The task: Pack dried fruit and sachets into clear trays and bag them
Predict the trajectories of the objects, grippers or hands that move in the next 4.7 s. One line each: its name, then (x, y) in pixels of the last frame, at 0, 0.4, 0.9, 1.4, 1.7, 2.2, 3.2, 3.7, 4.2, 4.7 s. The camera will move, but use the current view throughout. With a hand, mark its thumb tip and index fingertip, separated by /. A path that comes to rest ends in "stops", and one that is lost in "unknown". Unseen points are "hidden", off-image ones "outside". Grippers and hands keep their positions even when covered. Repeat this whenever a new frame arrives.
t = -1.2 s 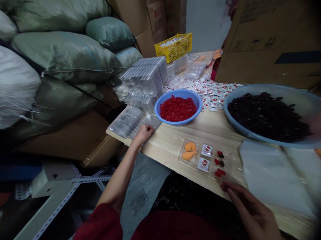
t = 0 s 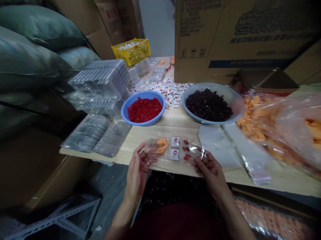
clear tray filled with fruit and sachets: (175, 149) (175, 149) (168, 139) (175, 168) (182, 174) (187, 188) (166, 155) (167, 156) (173, 152) (182, 146)
clear plastic lid: (175, 148) (172, 145) (168, 138) (175, 168) (182, 174) (187, 188) (166, 155) (167, 156) (173, 152) (182, 146)
left hand: (146, 154)/(150, 148) (155, 145)/(153, 138) (151, 136)/(153, 128) (159, 163)/(159, 151) (165, 166)/(167, 154) (169, 183)/(167, 174) (159, 162)/(158, 154) (160, 163)/(159, 154) (167, 157)/(166, 150) (178, 151)/(174, 145)
right hand: (194, 158)/(195, 149) (188, 148)/(192, 138) (183, 138)/(185, 134) (197, 178)/(201, 171) (201, 180)/(194, 178) (207, 187)/(199, 183) (206, 150)/(210, 149) (212, 148)/(212, 151) stops

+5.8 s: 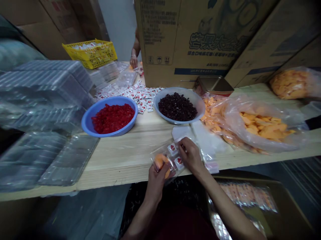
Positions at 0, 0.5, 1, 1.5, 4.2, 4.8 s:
clear tray filled with fruit and sachets: (173, 157) (177, 152) (179, 154) (184, 145) hidden hidden
clear plastic lid: (173, 157) (177, 152) (179, 154) (184, 145) hidden hidden
clear plastic bag: (188, 140) (196, 135) (198, 141) (197, 133) hidden hidden
left hand: (170, 162)/(168, 159) (168, 155)/(167, 153) (170, 156)/(171, 154) (181, 148)/(181, 148) (110, 163)/(111, 156) (35, 159)/(29, 165)
right hand: (181, 145)/(179, 148) (187, 151)/(186, 155) (194, 159)/(191, 163) (184, 145)/(182, 149) unknown

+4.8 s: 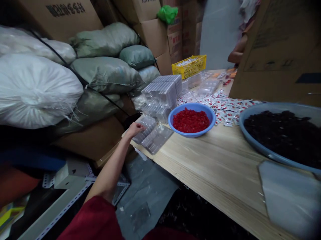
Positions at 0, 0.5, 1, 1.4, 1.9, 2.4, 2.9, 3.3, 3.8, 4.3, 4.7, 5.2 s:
clear compartment tray: (142, 128) (141, 128) (152, 122) (217, 188) (228, 168) stops
red dried fruit piece: hidden hidden hidden hidden hidden (216, 127) (231, 174) stops
dark dried fruit piece: hidden hidden hidden hidden hidden (287, 137) (241, 173) (233, 171) stops
red dried fruit piece: hidden hidden hidden hidden hidden hidden hidden hidden (188, 115) (230, 179) stops
dark dried fruit piece: hidden hidden hidden hidden hidden hidden hidden hidden (286, 141) (260, 172) (231, 184) (232, 184)
left hand: (146, 129)/(143, 131) (145, 129)/(145, 130) (142, 124)/(144, 124) (215, 164)/(213, 167) (197, 123)/(198, 123) (218, 129)/(220, 128) (241, 166)/(242, 168) (190, 127)/(188, 124) (192, 116)/(189, 113) (231, 182)/(232, 184) (199, 129)/(199, 125) (192, 130)/(192, 129)

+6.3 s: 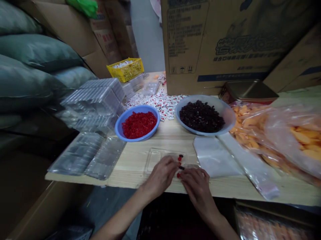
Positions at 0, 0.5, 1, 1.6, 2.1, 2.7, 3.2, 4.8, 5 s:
bunch of white and red sachets: (166, 105) (165, 102) (170, 123) (172, 132) stops
white and red sachet: hidden hidden hidden (183, 137) (189, 143) (166, 177) (168, 173) (169, 171) (169, 171)
white and red sachet: hidden hidden hidden (171, 141) (172, 143) (156, 148) (165, 161) (169, 157) (169, 157)
left hand: (177, 167)/(182, 167) (172, 102)/(165, 98) (177, 121)/(174, 116) (172, 146)/(170, 144) (173, 147)/(171, 144) (156, 148)/(152, 149) (163, 155)/(165, 159) (171, 155)/(171, 149) (165, 157)/(163, 151)
right hand: (187, 179)/(180, 176) (198, 177)/(192, 172) (189, 151)/(185, 149) (185, 138)/(181, 137) (195, 143)/(193, 141) (169, 165)/(163, 167) (170, 182)/(164, 174) outside outside

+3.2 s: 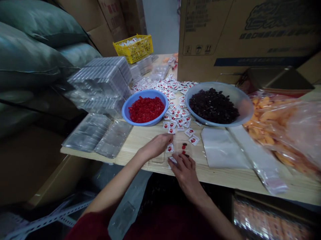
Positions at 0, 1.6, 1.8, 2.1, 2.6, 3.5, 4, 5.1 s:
orange dried mango slice: hidden hidden hidden hidden (273, 153) (162, 144) stops
orange dried mango slice: hidden hidden hidden hidden hidden hidden outside (162, 142)
left hand: (169, 142)/(171, 145) (178, 142)/(178, 136) (172, 143)/(170, 138) (170, 144)/(168, 138) (187, 152)/(186, 147) (160, 145)/(161, 140) (158, 144)/(157, 137) (160, 146)/(160, 139)
right hand: (174, 168)/(168, 160) outside outside (312, 126)/(314, 125) (272, 156)/(278, 154) (290, 171)/(286, 165) outside (226, 142)/(229, 142)

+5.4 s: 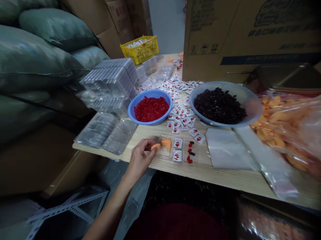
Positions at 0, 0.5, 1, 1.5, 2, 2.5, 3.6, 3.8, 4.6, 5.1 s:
orange dried mango slice: (156, 147) (166, 147) (165, 150) (163, 151) (164, 150) (165, 149) (164, 146) (164, 146) (163, 145) (158, 147)
clear plastic lid: hidden hidden (120, 136) (120, 136) (120, 136) (120, 136) (123, 133) (121, 133) (111, 131) (158, 154)
left hand: (156, 148)/(156, 145) (165, 149)/(167, 149) (165, 154)/(167, 151) (163, 154)/(165, 150) (164, 149)/(165, 147) (162, 149)/(163, 148) (129, 138)/(130, 140) (121, 136)/(122, 136) (106, 137)/(108, 136) (139, 148)/(141, 152)

